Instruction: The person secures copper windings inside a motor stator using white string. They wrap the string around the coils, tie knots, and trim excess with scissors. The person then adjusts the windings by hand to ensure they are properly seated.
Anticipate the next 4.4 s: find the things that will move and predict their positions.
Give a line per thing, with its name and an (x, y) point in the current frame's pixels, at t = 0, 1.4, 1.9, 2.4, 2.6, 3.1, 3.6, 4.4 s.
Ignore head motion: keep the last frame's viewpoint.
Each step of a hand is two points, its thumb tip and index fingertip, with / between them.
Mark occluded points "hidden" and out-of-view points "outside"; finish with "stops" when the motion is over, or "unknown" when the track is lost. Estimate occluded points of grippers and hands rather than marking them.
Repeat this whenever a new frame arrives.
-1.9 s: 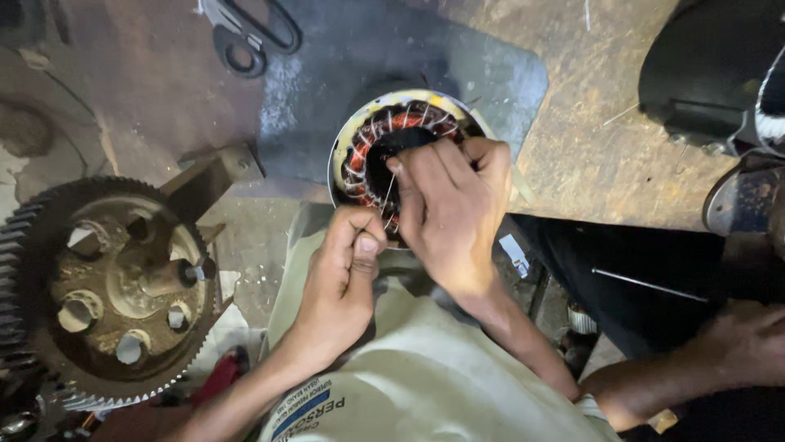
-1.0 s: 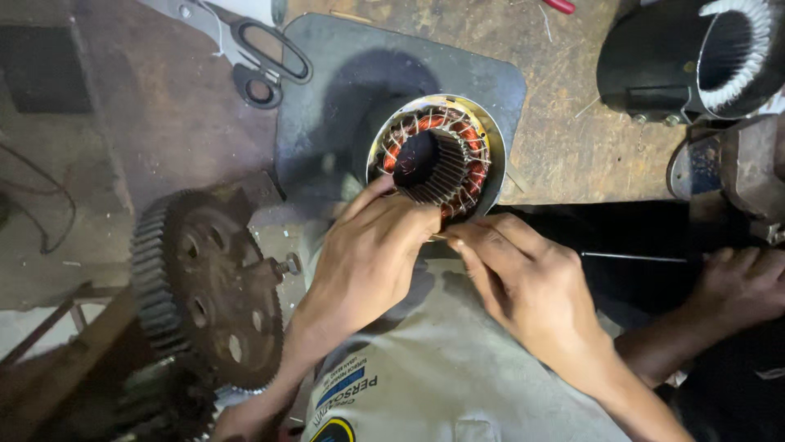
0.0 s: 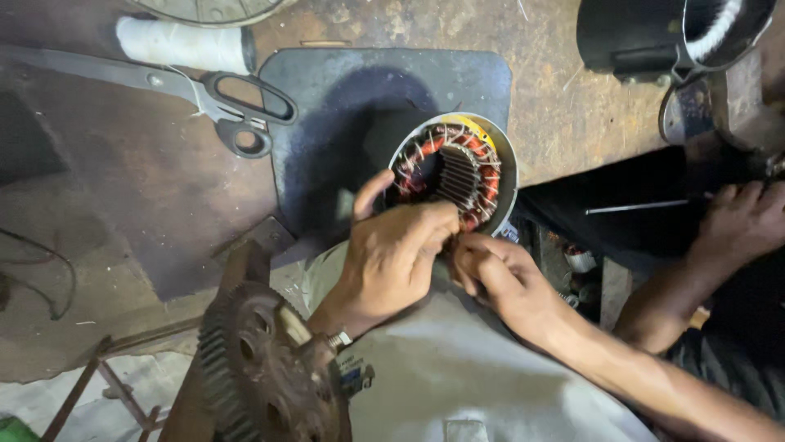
length of white string: (455, 236) (429, 263) (435, 258) (432, 255) (423, 250) stops
left hand: (438, 229)/(454, 215) (425, 288)/(419, 270) (430, 269)/(426, 254) (426, 269)/(417, 264) (411, 286)/(412, 266) (410, 263)/(407, 247) (406, 308)/(423, 277) (422, 273)/(434, 264)
right hand: (474, 261)/(473, 285) (464, 234)/(447, 239) (459, 247)/(445, 245) (455, 237)/(439, 237) (452, 219)/(441, 221) (430, 210)/(423, 219) (433, 236)/(424, 222) (434, 244)/(419, 242)

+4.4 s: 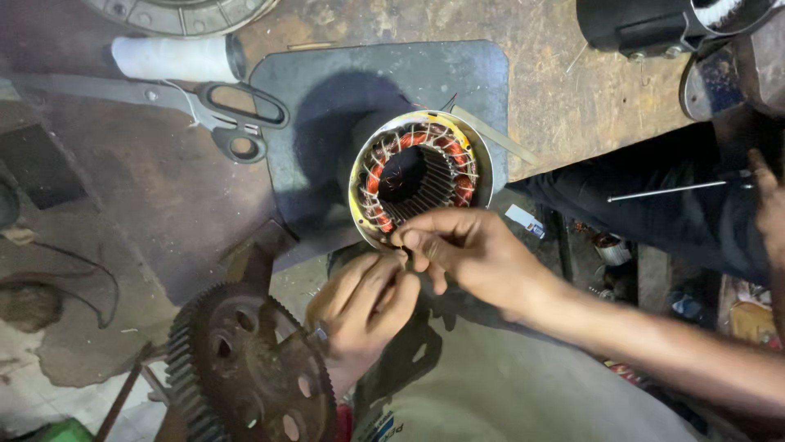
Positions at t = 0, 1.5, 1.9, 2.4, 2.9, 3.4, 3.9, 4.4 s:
motor stator with copper windings: (420, 182) (472, 191) (477, 186) (473, 184) (459, 191) stops
length of white string: (402, 249) (501, 234) (502, 241) (504, 240) (487, 239) (520, 240) (518, 266) (513, 258)
left hand: (402, 276)/(410, 266) (496, 239)/(493, 231) (492, 240)/(490, 228) (498, 238)/(486, 225) (472, 225)/(463, 210) (497, 259)/(508, 240) (499, 269)/(513, 256) (476, 255)/(490, 229)
right hand: (416, 246)/(403, 245) (515, 234)/(528, 218) (510, 244)/(512, 233) (512, 247)/(511, 236) (513, 271)/(512, 259) (527, 265)/(524, 251) (342, 152)/(301, 119) (234, 164)/(257, 127)

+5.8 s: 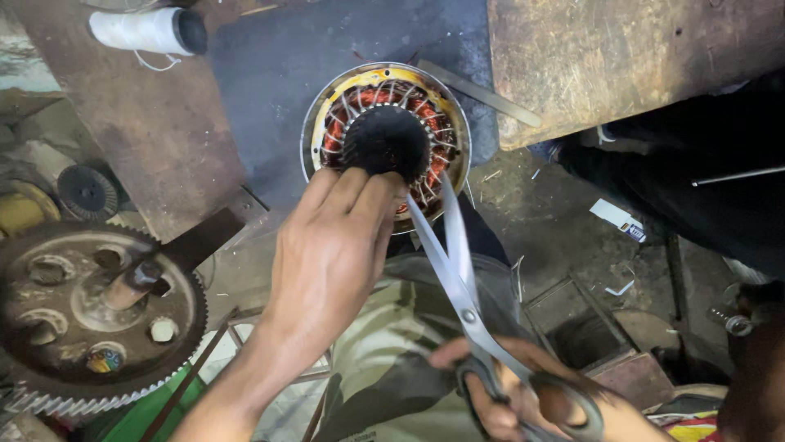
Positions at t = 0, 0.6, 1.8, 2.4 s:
large black-handled scissors: (481, 338) (427, 287) outside outside
left hand: (391, 210)/(392, 191) (388, 212)/(385, 192) (435, 219)/(423, 174) (396, 230)/(291, 133)
right hand: (531, 396)/(439, 363) (477, 345)/(395, 314) (527, 35)/outside (533, 61)/(538, 50)

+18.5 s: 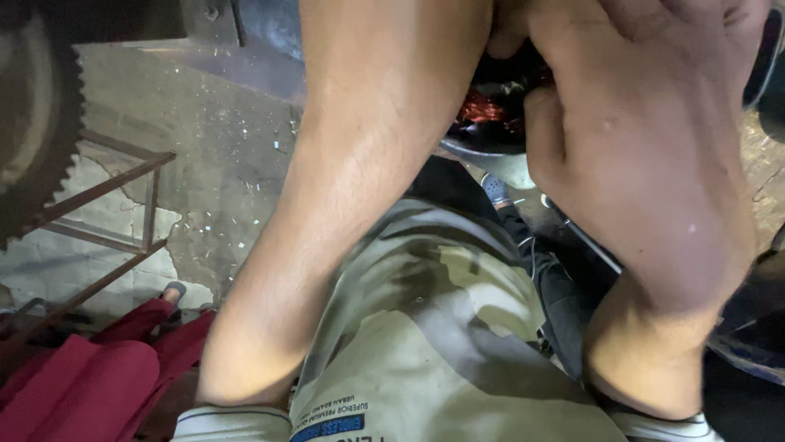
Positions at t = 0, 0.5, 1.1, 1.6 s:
motor stator with copper windings: (509, 80) (487, 77) outside (566, 43)
right hand: (564, 95)/(555, 77) (558, 72)/(549, 49) (664, 13)/outside outside

